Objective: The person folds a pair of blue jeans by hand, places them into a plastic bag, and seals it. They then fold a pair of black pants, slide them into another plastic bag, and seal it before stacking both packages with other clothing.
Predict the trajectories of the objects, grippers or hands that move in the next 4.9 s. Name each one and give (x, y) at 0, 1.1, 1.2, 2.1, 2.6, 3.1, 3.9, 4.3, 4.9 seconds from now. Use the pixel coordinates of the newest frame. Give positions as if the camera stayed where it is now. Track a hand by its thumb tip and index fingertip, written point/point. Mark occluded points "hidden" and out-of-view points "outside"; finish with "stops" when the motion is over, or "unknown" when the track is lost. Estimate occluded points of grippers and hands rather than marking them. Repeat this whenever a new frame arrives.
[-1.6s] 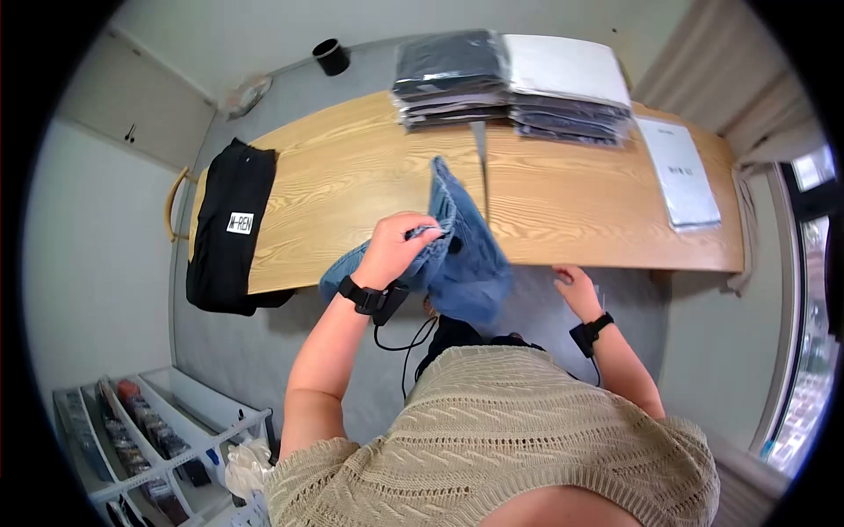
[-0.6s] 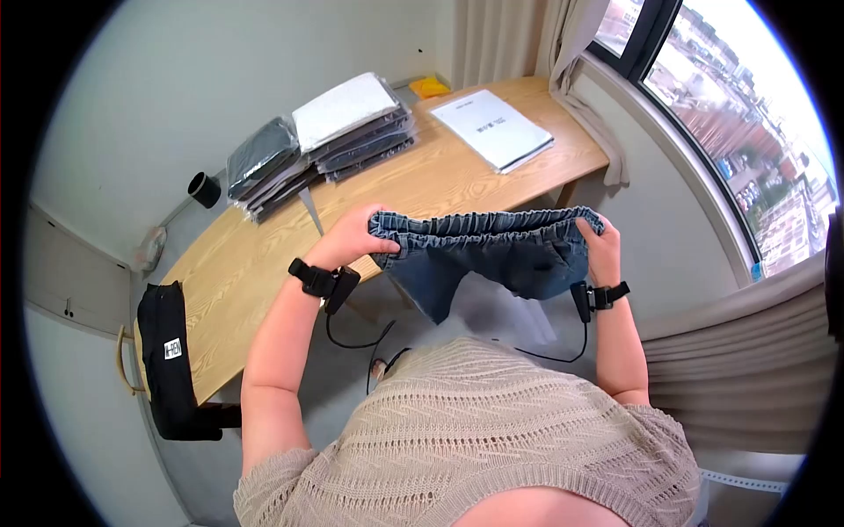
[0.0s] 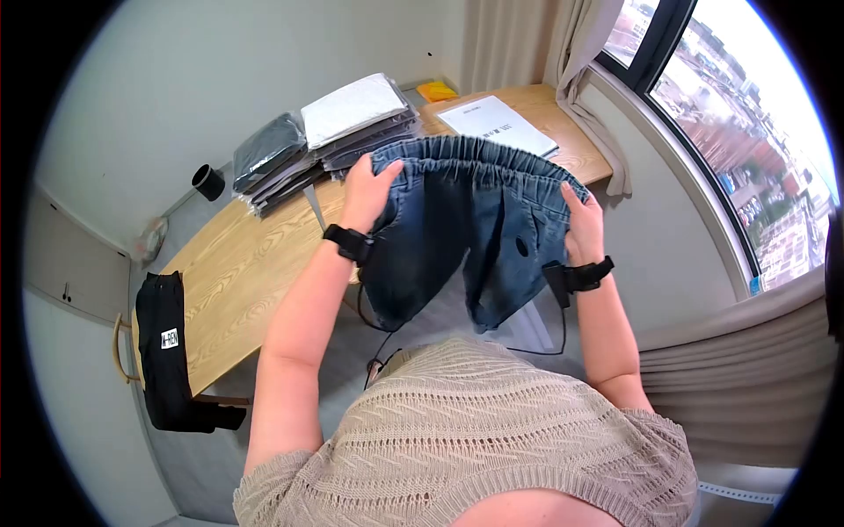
blue jeans: (468, 217) (476, 222) (480, 227) (444, 256) (340, 235) (276, 294) (286, 250) (296, 242) (315, 235)
left hand: (399, 159)/(389, 158) (471, 205)/(484, 170) (461, 209)/(483, 172) (432, 222)/(433, 200) (276, 166)/(275, 149) (101, 238)/(94, 221) (197, 291)/(190, 296) (265, 295)/(262, 280) (290, 312)/(286, 294)
right hand: (563, 181)/(560, 176) (476, 202)/(482, 176) (489, 208)/(483, 181) (482, 267)/(484, 233) (442, 303)/(441, 293) (444, 297)/(444, 292) (359, 189)/(361, 176) (420, 199)/(428, 196) (432, 170)/(433, 160)

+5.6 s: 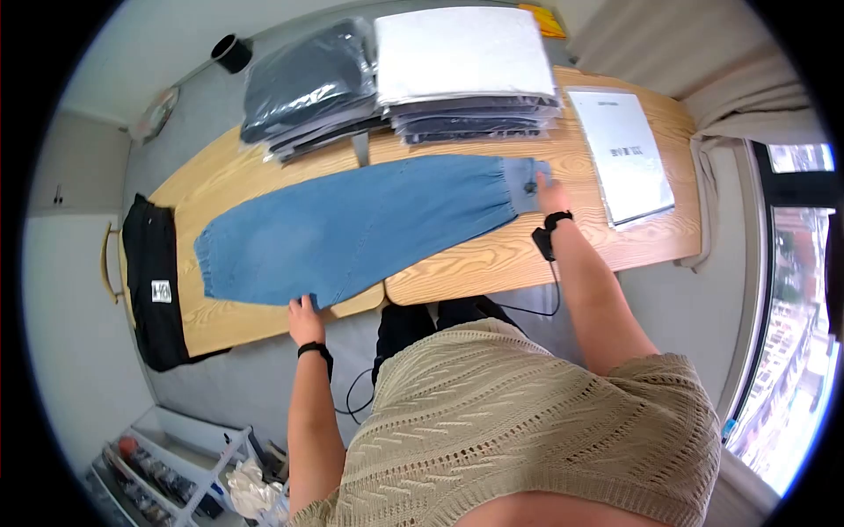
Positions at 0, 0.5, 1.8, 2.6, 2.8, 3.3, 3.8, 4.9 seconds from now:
blue jeans: (363, 227) (360, 241) (337, 248) (326, 246) (325, 242) (333, 238) (332, 243) (395, 230)
left hand: (307, 304)/(306, 295) (332, 313)/(331, 305) (269, 301)/(271, 287) (265, 287)/(261, 295) (265, 287)/(262, 295) (305, 288)/(309, 269) (330, 286)/(328, 262) (342, 285)/(339, 254)
right hand: (536, 169)/(549, 183) (545, 188)/(553, 178) (386, 288)/(369, 272) (338, 272)/(335, 257) (320, 263)/(321, 253) (326, 251)/(333, 246) (355, 269)/(347, 247) (558, 203)/(562, 200)

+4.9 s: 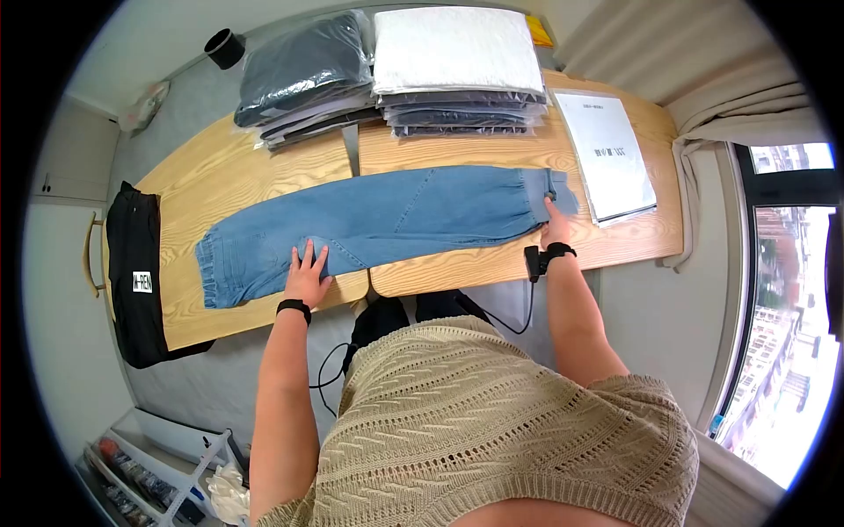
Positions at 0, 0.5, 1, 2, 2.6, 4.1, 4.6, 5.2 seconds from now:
blue jeans: (382, 221) (383, 218) (346, 229) (343, 229) (367, 225) (331, 238) (325, 241) (324, 242)
left hand: (327, 277)/(325, 244) (327, 278)/(325, 245) (328, 278)/(325, 245) (328, 277)/(325, 245) (363, 275)/(357, 240) (367, 281)/(363, 260) (283, 303)/(283, 284) (244, 289)/(247, 278)
right hand: (544, 199)/(547, 196) (530, 200)/(533, 197) (436, 229)/(424, 203) (433, 229)/(433, 198) (516, 213)/(516, 211) (388, 248)/(377, 234) (384, 262)/(363, 236) (350, 264)/(339, 244)

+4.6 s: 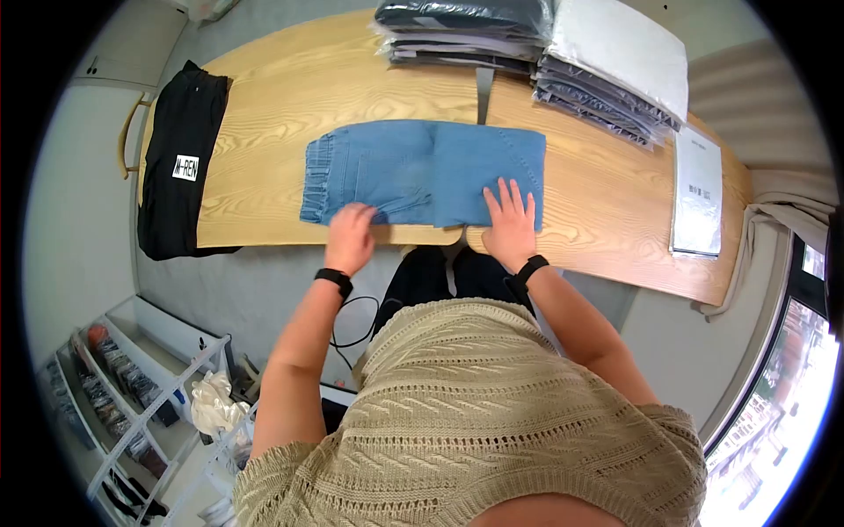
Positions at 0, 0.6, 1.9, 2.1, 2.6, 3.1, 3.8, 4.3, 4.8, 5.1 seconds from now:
blue jeans: (425, 174) (420, 175) (422, 170) (423, 172) (475, 170) (484, 171) (471, 163) stops
left hand: (367, 228)/(375, 207) (320, 200)/(327, 189) (323, 181)/(320, 176) (332, 171)/(321, 163) (532, 199)/(535, 182) (476, 218)/(497, 183) (499, 219)/(510, 186) (494, 218)/(504, 183) (496, 217)/(502, 182) unknown
right hand: (495, 218)/(483, 184) (456, 208)/(450, 184) (387, 207)/(381, 173) (442, 211)/(446, 182) (556, 185)/(534, 188) (542, 197)/(535, 181) (517, 196)/(517, 171) (669, 212)/(677, 210) (679, 225)/(677, 227) (678, 219)/(675, 222)

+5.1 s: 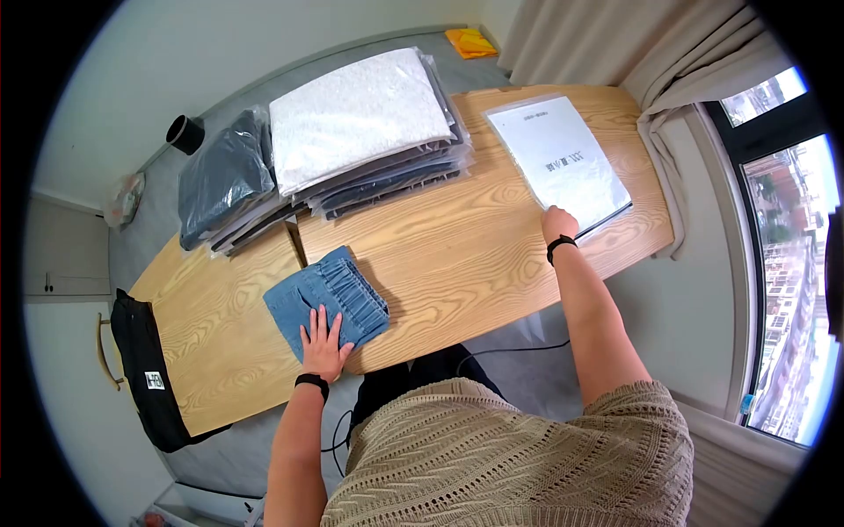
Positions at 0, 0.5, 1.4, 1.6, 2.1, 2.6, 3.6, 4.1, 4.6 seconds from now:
blue jeans: (326, 302) (326, 302) (326, 302) (326, 302) (326, 302) (336, 300) (331, 357) (312, 379) (309, 372)
white plastic zip bag: (561, 163) (559, 163) (349, 313) (301, 344) (237, 362) (227, 348) (216, 352) stops
right hand: (550, 211)/(551, 215) (551, 205)/(555, 207) (313, 361)/(316, 358) (280, 402)/(284, 397) (349, 351)/(360, 349) (338, 316)/(342, 314) (331, 359)/(327, 348) (299, 374)/(299, 371) (285, 369)/(280, 339)

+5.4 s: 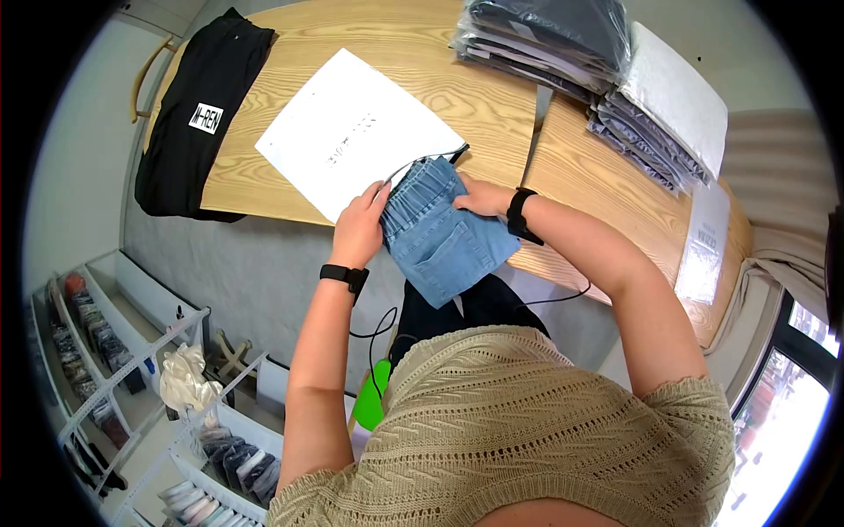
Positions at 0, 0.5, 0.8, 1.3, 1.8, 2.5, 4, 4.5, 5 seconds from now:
blue jeans: (446, 233) (436, 244) (438, 246) (412, 237) (400, 223) (409, 212) (394, 188) (391, 178) (373, 172)
white plastic zip bag: (356, 134) (346, 142) (349, 144) (336, 144) (314, 146) (332, 132) (355, 85) stops
left hand: (370, 214)/(388, 181) (375, 201)/(393, 162) (384, 226)/(398, 201) (374, 232)/(388, 203) (365, 230)/(377, 202) (375, 219)/(390, 187) (407, 222)/(390, 193) (386, 208)/(377, 191) (386, 203)/(376, 186)
right hand: (452, 198)/(451, 168) (452, 200)/(426, 167) (451, 194)/(440, 160) (447, 215)/(452, 192) (431, 208)/(434, 175) (439, 215)/(445, 184) (461, 185)/(466, 171) (451, 185)/(451, 158) (440, 251)/(410, 219)

